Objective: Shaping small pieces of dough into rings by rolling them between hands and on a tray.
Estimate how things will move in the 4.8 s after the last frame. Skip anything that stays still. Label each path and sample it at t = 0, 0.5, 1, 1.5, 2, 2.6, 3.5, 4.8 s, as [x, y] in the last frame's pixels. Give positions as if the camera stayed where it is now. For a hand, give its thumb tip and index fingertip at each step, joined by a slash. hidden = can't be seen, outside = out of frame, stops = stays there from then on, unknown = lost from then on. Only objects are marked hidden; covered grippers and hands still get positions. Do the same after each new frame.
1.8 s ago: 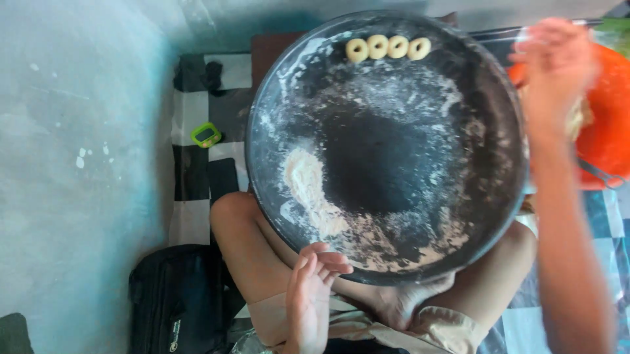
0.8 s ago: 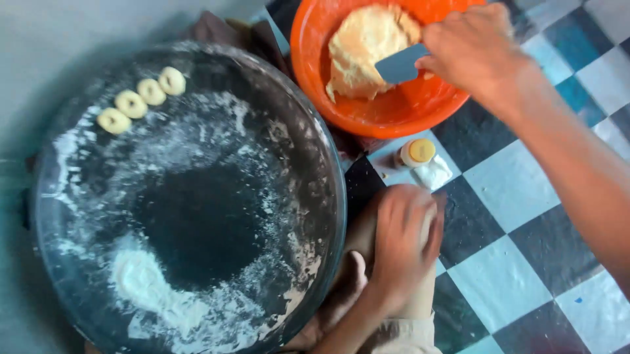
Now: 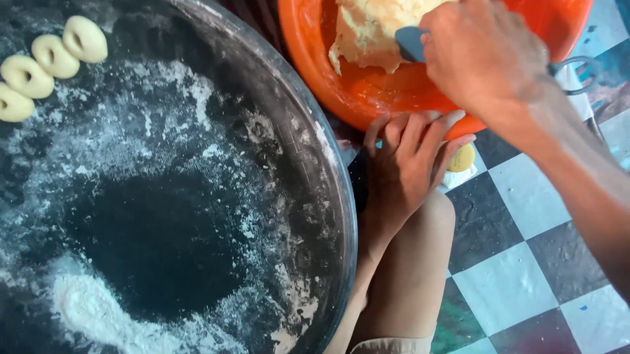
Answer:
grey-blue spatula: [418, 45] [399, 53] [505, 68] [484, 31] [473, 41] [423, 40] [444, 29] outside
left hand: [463, 138]/[454, 110] [463, 138]/[454, 111] [456, 139]/[450, 122] [458, 135]/[450, 112] [464, 137]/[456, 111] [462, 138]/[451, 112] [464, 140]/[453, 123] outside/[345, 352]
right hand: [439, 41]/[437, 42] [416, 43]/[403, 41] [406, 52]/[409, 46] [403, 42]/[407, 46] [366, 72]/[373, 52] [397, 36]/[416, 14] [355, 49]/[350, 42] [461, 315]/[434, 262]

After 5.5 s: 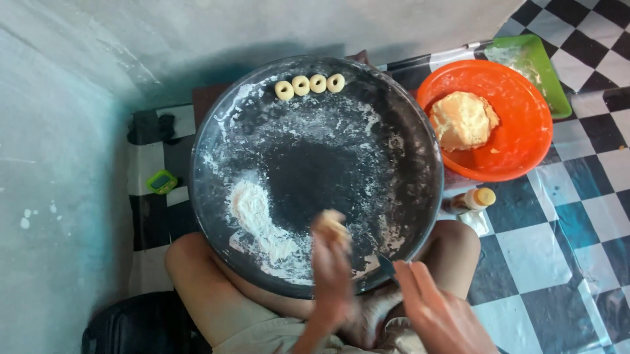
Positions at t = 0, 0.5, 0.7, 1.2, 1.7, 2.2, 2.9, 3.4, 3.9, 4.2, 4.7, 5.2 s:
grey-blue spatula: [390, 267] [491, 144] [487, 153] [450, 151] [450, 151] [450, 151] [450, 151] [450, 151] [450, 151] [450, 151] [491, 144] [502, 134]
small piece of dough: [333, 229] [322, 226] [319, 226] [296, 244] [318, 257] [314, 261] [302, 256] [309, 251] [314, 247] [320, 244] [425, 270] hidden
left hand: [336, 237]/[346, 222] [322, 227]/[331, 218] [314, 227]/[324, 212] [285, 233]/[308, 215] [320, 273]/[302, 243] [322, 281]/[312, 249] [299, 266]/[301, 242] [309, 268]/[300, 241] [308, 266]/[301, 250] [322, 260]/[310, 234] [412, 266]/[436, 257] [470, 191]/[471, 211]
right hand: [424, 301]/[402, 261] [496, 144]/[500, 135] [490, 146]/[494, 143] [361, 251]/[356, 238] [325, 256]/[323, 244] [325, 268]/[323, 259] [317, 277]/[310, 257] [320, 268]/[323, 256] [324, 267]/[330, 254] [329, 261]/[331, 248] [503, 133]/[517, 137] [508, 138]/[507, 130]

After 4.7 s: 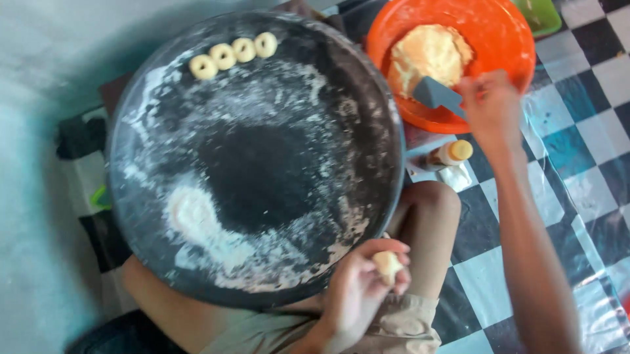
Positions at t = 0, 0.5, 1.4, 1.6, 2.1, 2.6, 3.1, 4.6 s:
grey-blue spatula: [450, 101] [463, 85] [420, 81] [422, 82] [422, 90] [436, 94] [483, 215] [443, 104]
small piece of dough: [387, 265] hidden hidden hidden hidden hidden [374, 256] [299, 242]
small scrap of dough: hidden hidden hidden [388, 93] [386, 98] [398, 107] [416, 210] hidden
left hand: [373, 263]/[398, 248] [432, 161]/[435, 183] [412, 121]/[427, 141] [415, 121]/[428, 142] [417, 124]/[428, 147] [410, 133]/[423, 146] [387, 249]/[391, 228] [296, 246]/[306, 221]
right hand: [462, 87]/[477, 89] [469, 89]/[468, 80] [424, 81]/[407, 72] [413, 81]/[398, 77] [409, 87]/[397, 85] [420, 98]/[410, 92] [455, 210]/[448, 189] [447, 99]/[454, 93]

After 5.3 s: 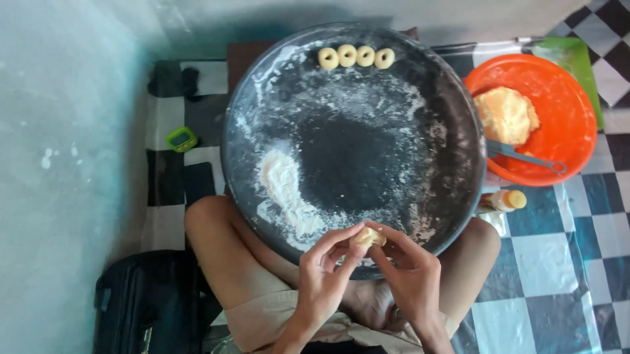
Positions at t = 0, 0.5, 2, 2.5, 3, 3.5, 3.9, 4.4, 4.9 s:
small piece of dough: [368, 237] [364, 232] [363, 240] [358, 239] [364, 246] [373, 254] [366, 249] [352, 250] [369, 194]
left hand: [362, 251]/[362, 225] [360, 246]/[359, 230] [371, 258]/[362, 232] [361, 257]/[344, 213] [357, 253]/[356, 231] [367, 261]/[369, 248] [355, 258]/[360, 240] [346, 253]/[351, 238] [276, 249]/[281, 239]
right hand: [371, 253]/[371, 227] [370, 252]/[375, 241] [376, 256]/[382, 254] [372, 243]/[366, 225] [369, 258]/[374, 237] [380, 250]/[378, 244] [372, 261]/[367, 237] [350, 261]/[342, 233] [381, 188]/[367, 185]

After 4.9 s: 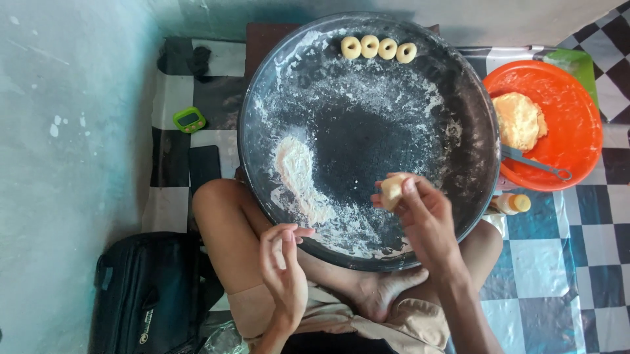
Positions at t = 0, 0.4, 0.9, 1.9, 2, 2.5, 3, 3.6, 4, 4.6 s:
small piece of dough: [393, 191] [378, 225] [383, 245] [373, 240] [365, 234] [367, 239] [378, 240] [372, 249] [368, 253] [376, 219]
left hand: [293, 237]/[298, 227] [377, 246]/[359, 203] [376, 259]/[375, 231] [365, 256]/[361, 238] [360, 249]/[355, 234] [371, 257]/[357, 232] [373, 261]/[377, 223] [361, 258]/[367, 245] [358, 258]/[358, 243] [343, 244]/[335, 230]
right hand: [408, 185]/[391, 181] [383, 234]/[380, 214] [382, 270]/[390, 220] [375, 261]/[388, 251] [372, 262]/[383, 253] [381, 264]/[381, 262] [389, 255]/[396, 235] [382, 259]/[381, 240] [377, 262]/[374, 236] [371, 232]/[375, 210]

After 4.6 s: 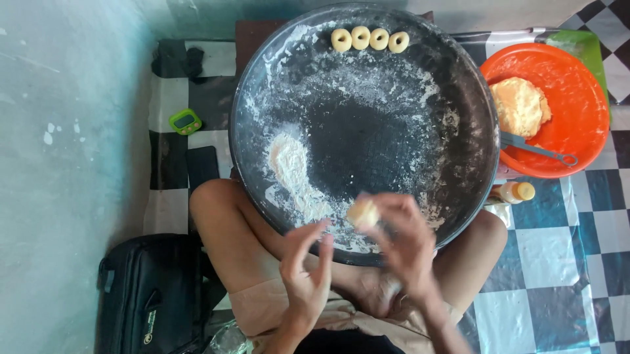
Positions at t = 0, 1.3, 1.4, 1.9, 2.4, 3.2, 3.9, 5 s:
small piece of dough: [362, 213] hidden hidden [351, 157] [364, 143] [384, 121] [359, 136] [379, 209]
left hand: [331, 240]/[322, 226] [278, 184]/[245, 176] [277, 184]/[244, 176] [281, 186]/[253, 175] [286, 198]/[259, 176] [287, 205]/[260, 177] [293, 200]/[233, 189] [388, 217]/[393, 196]
right hand: [358, 226]/[361, 204] [318, 98]/[339, 62] [321, 126]/[341, 87] [335, 170]/[354, 134] [327, 88]/[352, 51] [327, 108]/[354, 73] [368, 142]/[369, 125] [429, 190]/[432, 175]

